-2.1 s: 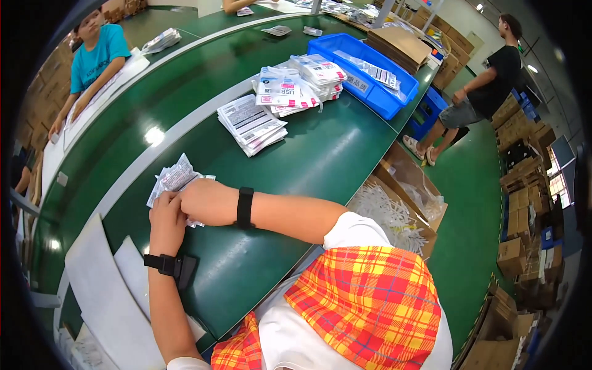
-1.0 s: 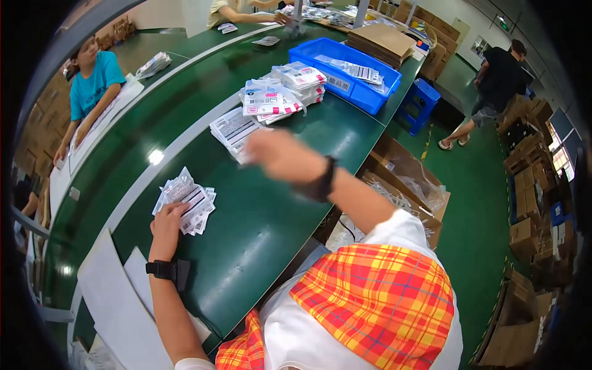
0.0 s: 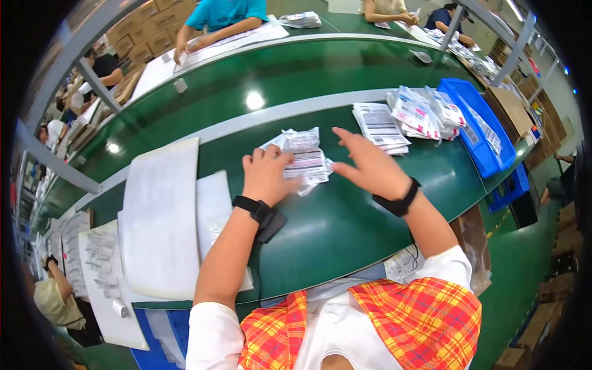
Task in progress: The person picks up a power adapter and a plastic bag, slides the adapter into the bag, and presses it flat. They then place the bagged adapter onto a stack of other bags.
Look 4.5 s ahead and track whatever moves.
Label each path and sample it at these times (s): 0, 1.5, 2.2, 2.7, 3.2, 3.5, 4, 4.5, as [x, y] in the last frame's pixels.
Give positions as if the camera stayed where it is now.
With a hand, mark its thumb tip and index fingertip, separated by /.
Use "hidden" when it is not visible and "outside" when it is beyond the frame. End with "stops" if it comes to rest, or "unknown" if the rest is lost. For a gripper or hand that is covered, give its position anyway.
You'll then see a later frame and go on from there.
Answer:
printed plastic bag: [301, 153] [294, 72] stops
left hand: [291, 180]/[287, 162] [277, 156]/[280, 141] [273, 156]/[276, 142] [277, 156]/[279, 142] [300, 177]/[297, 150] [296, 178]/[293, 151] [284, 163]/[285, 148] [283, 159]/[281, 169]
right hand: [340, 162]/[341, 131] [290, 161]/[284, 151] [293, 173]/[291, 166] [307, 188]/[300, 183] [328, 200]/[310, 180] [334, 161]/[315, 154] [304, 170]/[295, 162] [298, 163]/[297, 157]

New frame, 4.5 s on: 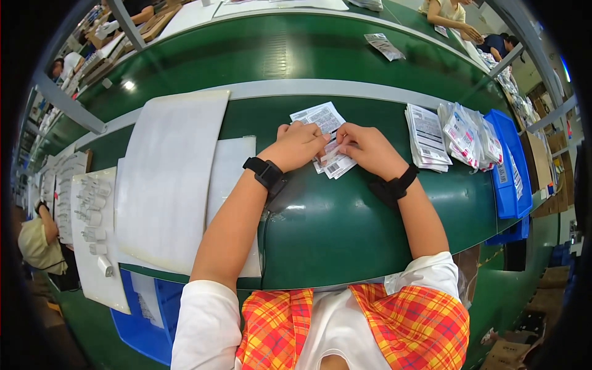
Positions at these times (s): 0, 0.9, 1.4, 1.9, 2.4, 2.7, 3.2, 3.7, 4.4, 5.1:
printed plastic bag: [327, 132] [326, 134] [335, 129] [335, 129] [334, 128] [336, 127] [338, 126] [337, 127] [334, 126] [342, 133]
left hand: [326, 140]/[319, 149] [319, 145]/[314, 152] [329, 155]/[334, 136] [337, 142]/[343, 129] [332, 144]/[343, 132] [335, 145]/[348, 132] [338, 145]/[349, 133] [337, 151]/[349, 137] [341, 150]/[346, 131] [332, 149]/[343, 127]
right hand: [341, 150]/[342, 143] [339, 154]/[335, 151] [359, 213]/[340, 173] [358, 215]/[340, 171] [365, 209]/[350, 170] [366, 206]/[352, 169] [366, 207]/[347, 171] [365, 208]/[348, 176] [353, 202]/[345, 165] outside

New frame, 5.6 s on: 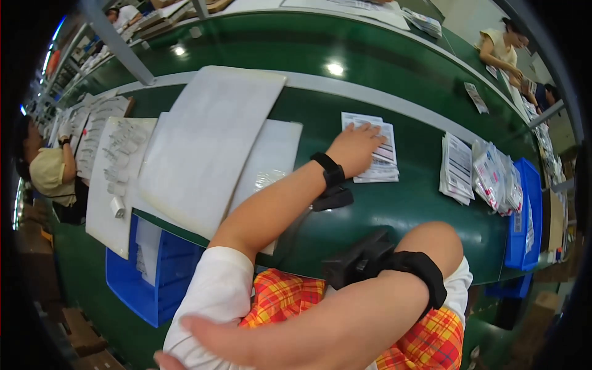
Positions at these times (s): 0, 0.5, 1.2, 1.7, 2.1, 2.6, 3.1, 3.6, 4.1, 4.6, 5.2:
printed plastic bag: [377, 148] [378, 144] [380, 138] [380, 138] [371, 133] [372, 130] [374, 131] [374, 132] [376, 134] [356, 77] [38, 230]
left hand: [366, 155]/[384, 140] [367, 152]/[383, 137] [379, 158]/[390, 145] [378, 154]/[389, 145] [376, 156]/[384, 148] [387, 158]/[394, 146] [388, 163]/[395, 152] [389, 163]/[396, 150] [379, 151]/[387, 139] [341, 98]/[343, 54] [87, 123]/[79, 118]
right hand: [247, 351]/outside [363, 357]/outside [377, 185]/[379, 173] [371, 186]/[374, 172] [369, 181]/[373, 171] [374, 181]/[377, 169] [379, 185]/[379, 171] [377, 185]/[379, 177] [374, 187]/[373, 170] [371, 186]/[368, 160] [367, 191]/[370, 182]

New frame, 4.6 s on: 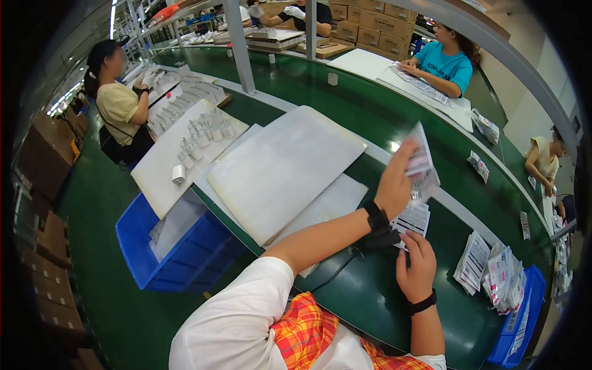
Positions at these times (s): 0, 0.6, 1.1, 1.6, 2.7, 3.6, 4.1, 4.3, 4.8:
printed plastic bag: [421, 165] [115, 134] [338, 152] [333, 152] [388, 199] [405, 198] [396, 201] [395, 201] [408, 198]
white power adapter: [332, 79] [332, 79] [332, 79] [351, 89] [412, 216] hidden hidden hidden hidden
left hand: [405, 177]/[418, 144] [217, 94]/[210, 85] [328, 158]/[342, 145] [337, 163]/[347, 150] [390, 212]/[399, 201] [384, 204]/[398, 190] [375, 198]/[386, 185] [373, 195]/[383, 186] [401, 200]/[404, 194]
right hand: [401, 252]/[408, 231] [396, 256]/[401, 251] [379, 127]/[383, 127] [350, 88]/[355, 81] [396, 230]/[412, 215] [396, 221]/[397, 213] [385, 225]/[384, 218] [386, 227]/[384, 219] [429, 213]/[432, 203]

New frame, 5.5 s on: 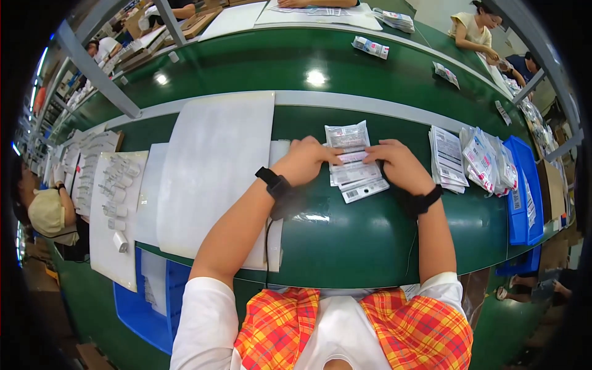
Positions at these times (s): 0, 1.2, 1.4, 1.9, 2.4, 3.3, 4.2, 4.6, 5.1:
printed plastic bag: [349, 148] [348, 155] [350, 153] [348, 147] [377, 97] [418, 82] stops
printed plastic bag: [361, 183] [361, 183] [361, 183] [361, 183] [361, 183] [344, 153] [342, 151] [355, 152] [354, 143]
left hand: [327, 157]/[335, 152] [334, 176]/[339, 165] [336, 174]/[341, 163] [336, 182]/[335, 155] [337, 176]/[337, 152] [319, 147]/[332, 137] [336, 172]/[342, 143] [333, 160]/[348, 146] [338, 155]/[341, 146]
right hand: [374, 156]/[367, 152] [482, 289]/[484, 286] [496, 282]/[505, 276] [359, 158]/[357, 112] [386, 100]/[390, 81] [343, 161]/[338, 155] [363, 231]/[346, 201] [356, 209]/[346, 192] [351, 183]/[351, 173]

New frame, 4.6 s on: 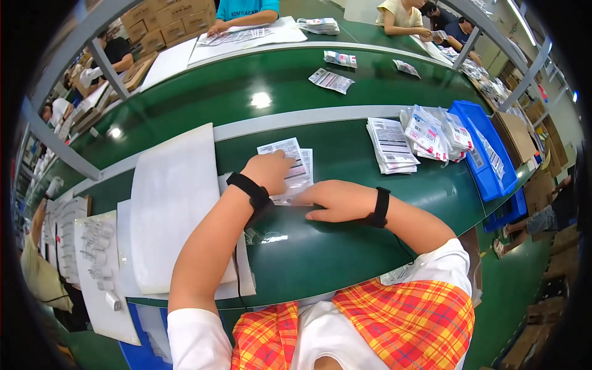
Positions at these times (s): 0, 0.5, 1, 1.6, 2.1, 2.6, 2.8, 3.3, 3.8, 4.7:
printed plastic bag: [289, 168] [286, 160] [289, 169] [288, 168] [277, 158] [210, 162] [194, 163] [200, 183] [205, 185] [200, 191]
left hand: [280, 179]/[292, 162] [285, 173]/[285, 164] [280, 172]/[283, 156] [289, 172]/[291, 159] [285, 157]/[287, 139] [232, 166]/[225, 140] [217, 163]/[209, 139] [212, 187]/[219, 163] [217, 193]/[219, 163] [211, 203]/[210, 173]
right hand: [311, 218]/[298, 206] [301, 196]/[298, 187] [312, 219]/[300, 199] [313, 222]/[300, 198] [310, 160]/[307, 130] [232, 163]/[228, 138] [217, 166]/[212, 149] [272, 206]/[260, 181] [297, 209]/[287, 189] [298, 206]/[289, 200]

